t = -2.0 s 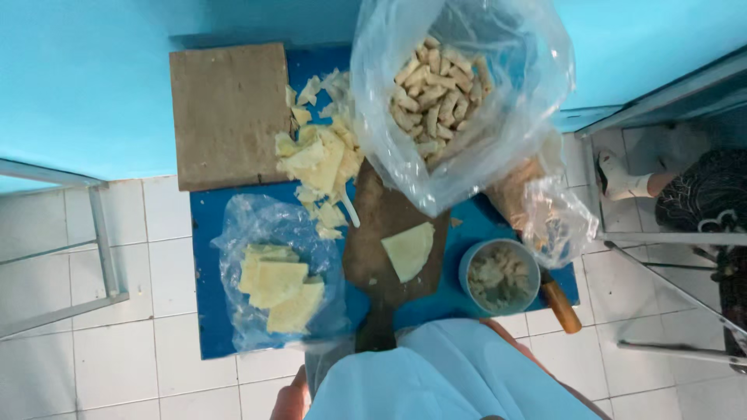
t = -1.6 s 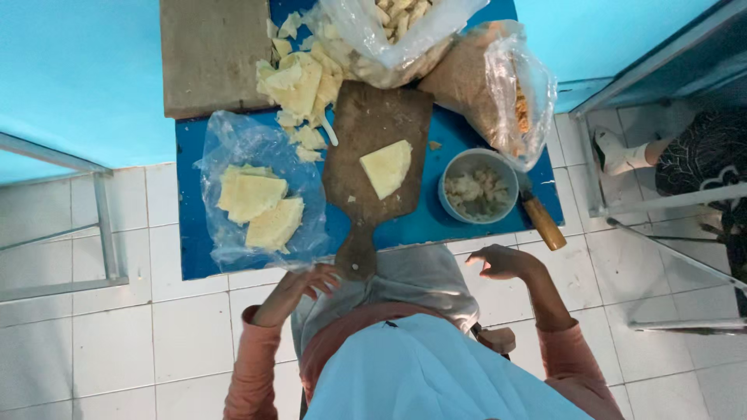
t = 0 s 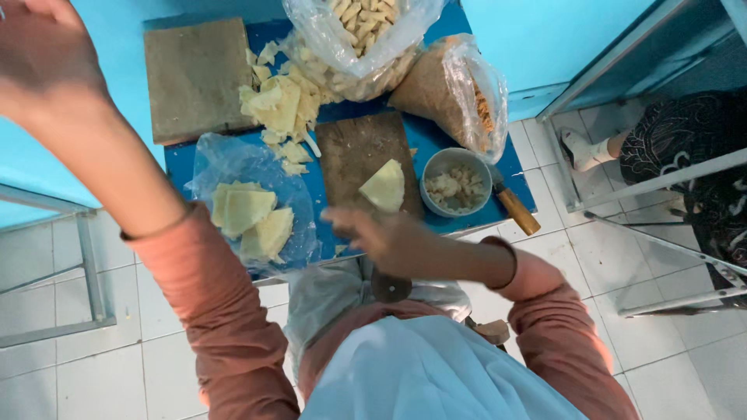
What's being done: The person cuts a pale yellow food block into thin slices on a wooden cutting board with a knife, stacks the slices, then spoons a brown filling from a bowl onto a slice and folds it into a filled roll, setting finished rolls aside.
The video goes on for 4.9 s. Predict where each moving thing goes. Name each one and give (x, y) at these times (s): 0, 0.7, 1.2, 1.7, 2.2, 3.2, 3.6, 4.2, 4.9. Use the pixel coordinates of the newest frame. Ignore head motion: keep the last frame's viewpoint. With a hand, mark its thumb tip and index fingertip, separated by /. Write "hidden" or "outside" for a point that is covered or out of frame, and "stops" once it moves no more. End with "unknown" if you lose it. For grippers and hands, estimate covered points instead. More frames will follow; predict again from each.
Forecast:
stack of pale yellow wrappers: (385, 187) (385, 187) (371, 195) (355, 198) (351, 204) (341, 188) (348, 186) (349, 192) (330, 186)
thin pale wrapper sheet: hidden hidden hidden hidden hidden hidden hidden (359, 188) (380, 156)
right hand: (358, 249)/(335, 218) (395, 194)/(355, 142) (379, 203)/(376, 154) (366, 224)/(364, 180) (371, 206)/(381, 158) (358, 221)/(367, 181) (360, 216)/(366, 184) (375, 197)/(382, 158) (379, 175)/(378, 156)

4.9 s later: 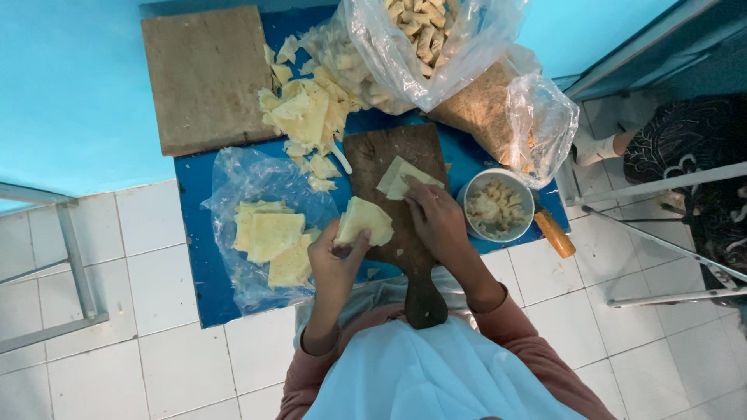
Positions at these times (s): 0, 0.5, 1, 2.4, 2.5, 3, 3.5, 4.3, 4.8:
stack of pale yellow wrappers: (363, 223) (368, 220) (371, 228) (359, 226) (359, 227) (377, 226) (380, 235) (367, 245) (393, 251)
thin pale wrapper sheet: hidden hidden (378, 219) (393, 194) (398, 199) stops
thin pale wrapper sheet: hidden hidden hidden hidden hidden hidden (385, 221) (409, 220) (415, 224)
left hand: (367, 233)/(362, 223) (355, 228)/(363, 220) (377, 241)/(374, 228) (353, 226)/(357, 222) (353, 226)/(357, 221) (347, 229)/(368, 227) (383, 242)/(383, 228) (362, 252)/(362, 245) (367, 252)/(390, 245)
right hand: (409, 200)/(409, 181) (394, 228)/(406, 199) (399, 231)/(401, 203) (401, 213)/(398, 182) (405, 222)/(401, 186) (406, 226)/(411, 200) (403, 233)/(408, 200) (415, 239)/(412, 221) (406, 273)/(414, 250)

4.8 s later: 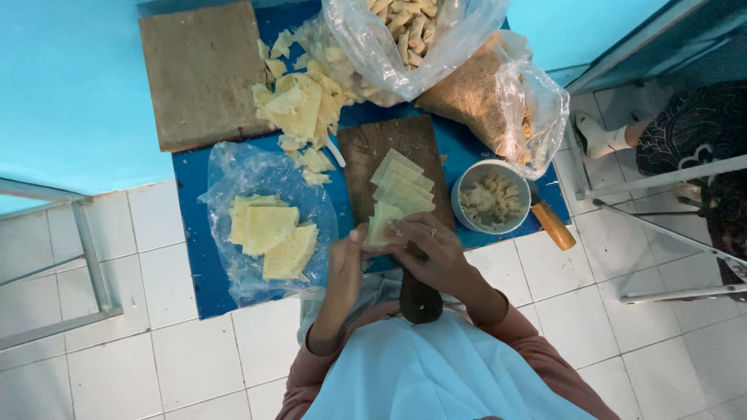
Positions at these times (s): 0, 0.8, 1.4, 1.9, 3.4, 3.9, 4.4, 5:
stack of pale yellow wrappers: (381, 229) (367, 230) (356, 234) (387, 236) (381, 241) (352, 231) (246, 252) (267, 234)
thin pale wrapper sheet: hidden (442, 191) (405, 218) (407, 211) hidden hidden hidden hidden
thin pale wrapper sheet: hidden hidden hidden hidden (391, 225) (405, 227) (407, 227) (413, 231)
left hand: (354, 229)/(380, 224) (364, 237)/(363, 230) (352, 242)/(352, 231) (367, 239)/(388, 235) (391, 253)/(385, 234) (346, 239)/(347, 229) (246, 265)/(240, 254) (251, 245)/(227, 232)
right hand: (394, 250)/(400, 226) (454, 201)/(467, 184) (413, 243)/(402, 227) (399, 253)/(404, 231) (402, 239)/(411, 201) (431, 225)/(434, 213) (407, 250)/(404, 238) (481, 236)/(502, 202)

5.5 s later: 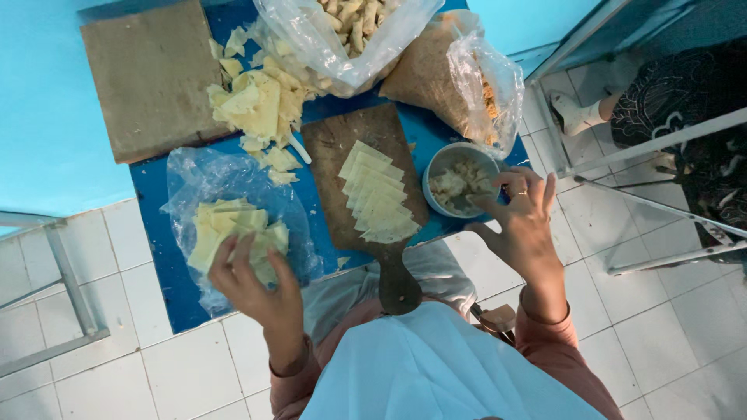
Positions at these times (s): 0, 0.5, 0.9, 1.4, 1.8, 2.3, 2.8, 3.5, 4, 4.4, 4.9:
left hand: (272, 248)/(253, 234) (353, 238)/(347, 220) (349, 237)/(342, 220) (353, 235)/(347, 218) (375, 239)/(376, 217) (380, 235)/(378, 216) (380, 236)/(379, 215) (380, 229)/(374, 207) (383, 224)/(373, 200) stops
right hand: (469, 233)/(474, 201) (462, 225)/(466, 205) (472, 220)/(474, 210) (457, 229)/(473, 200) (412, 230)/(389, 206) (413, 216)/(399, 191) (409, 215)/(392, 194) (404, 202)/(384, 179) (404, 196)/(376, 174) (404, 187)/(388, 169) (401, 182)/(381, 165)

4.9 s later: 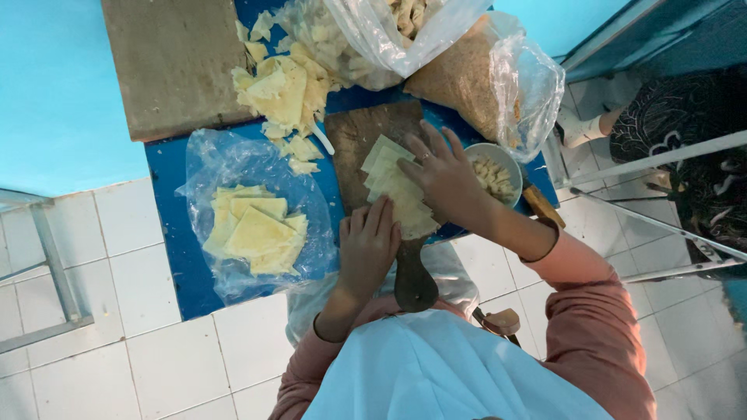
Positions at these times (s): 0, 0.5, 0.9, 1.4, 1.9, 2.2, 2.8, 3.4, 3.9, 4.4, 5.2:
plastic bag of brown filling: (490, 79) (490, 79) (490, 79) (490, 79) (490, 79) (487, 74) (499, 71) (477, 70) (472, 66) stops
right hand: (418, 183)/(399, 164) (426, 184)/(403, 155) (422, 182)/(391, 150) (424, 177)/(394, 150) (421, 163)/(396, 136) (496, 137)/(491, 111) (526, 96)/(530, 72) (478, 94)/(478, 39) (476, 91)/(471, 41) (470, 105)/(464, 45) (476, 97)/(470, 27)

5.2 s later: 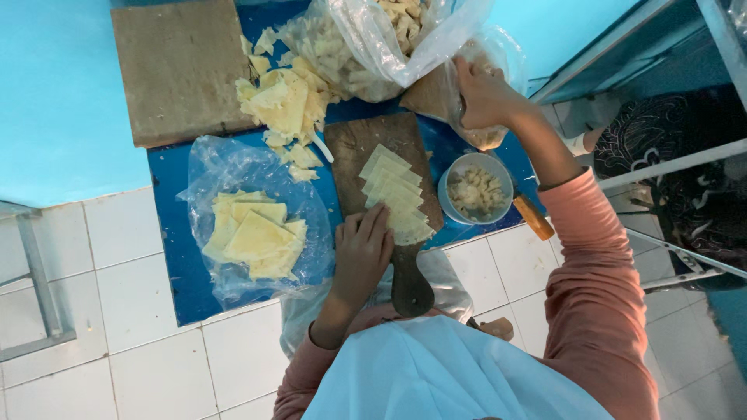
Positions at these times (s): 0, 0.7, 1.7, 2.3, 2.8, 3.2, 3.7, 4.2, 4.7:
plastic bag of brown filling: (461, 86) (483, 90) (491, 89) stops
small plastic spoon: hidden hidden hidden (528, 105) (525, 113) (539, 109) (555, 124) (449, 218) (416, 234)
left hand: (390, 232)/(385, 209) (390, 232)/(386, 207) (388, 231)/(385, 206) (389, 231)/(383, 208) (394, 233)/(380, 221) (391, 227)/(385, 224) (384, 234)/(373, 220) (380, 241)/(372, 224) (377, 241)/(371, 232)
right hand: (466, 117)/(460, 53) (507, 103)/(500, 57) (524, 96)/(541, 69) (538, 107)/(552, 83) (545, 109)/(563, 89) (580, 113)/(605, 99) (602, 128)/(629, 117) (492, 207)/(505, 191) (451, 235)/(465, 226)

